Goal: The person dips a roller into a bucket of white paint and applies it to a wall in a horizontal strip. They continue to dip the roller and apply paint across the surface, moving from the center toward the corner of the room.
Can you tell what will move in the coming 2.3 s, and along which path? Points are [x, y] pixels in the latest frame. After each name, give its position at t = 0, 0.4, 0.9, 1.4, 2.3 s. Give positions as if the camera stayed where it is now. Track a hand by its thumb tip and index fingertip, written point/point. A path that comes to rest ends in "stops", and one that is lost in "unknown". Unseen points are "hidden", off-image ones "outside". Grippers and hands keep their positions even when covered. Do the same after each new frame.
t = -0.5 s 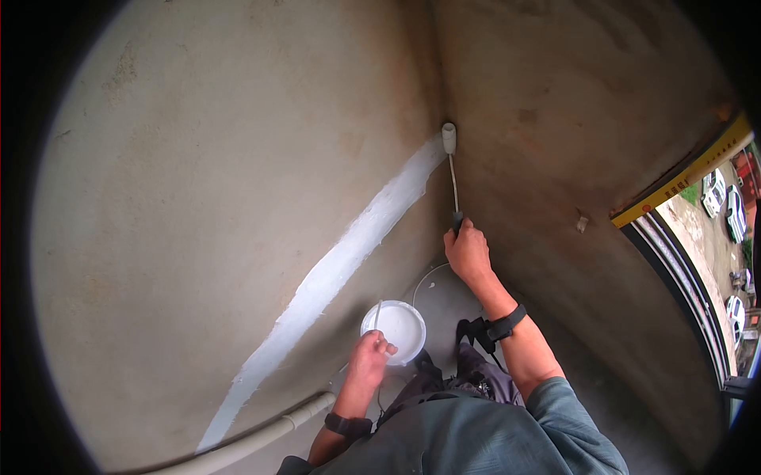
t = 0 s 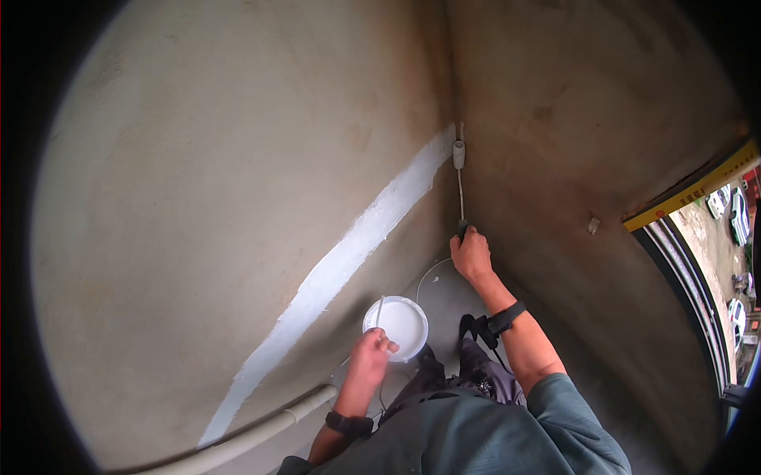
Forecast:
small paint roller: [460, 190] [427, 228] [455, 195] [406, 256] [387, 271]
white paint bucket: [396, 329] [394, 332] [388, 339] [386, 340] [374, 343]
left hand: [377, 332]/[379, 337] [373, 334]/[375, 341] [368, 340]/[370, 346] [367, 342]/[368, 349] [358, 348]/[360, 354]
right hand: [458, 237]/[466, 236] [420, 282]/[431, 279] [448, 244]/[458, 242] [405, 310]/[414, 306] [384, 326]/[396, 321]

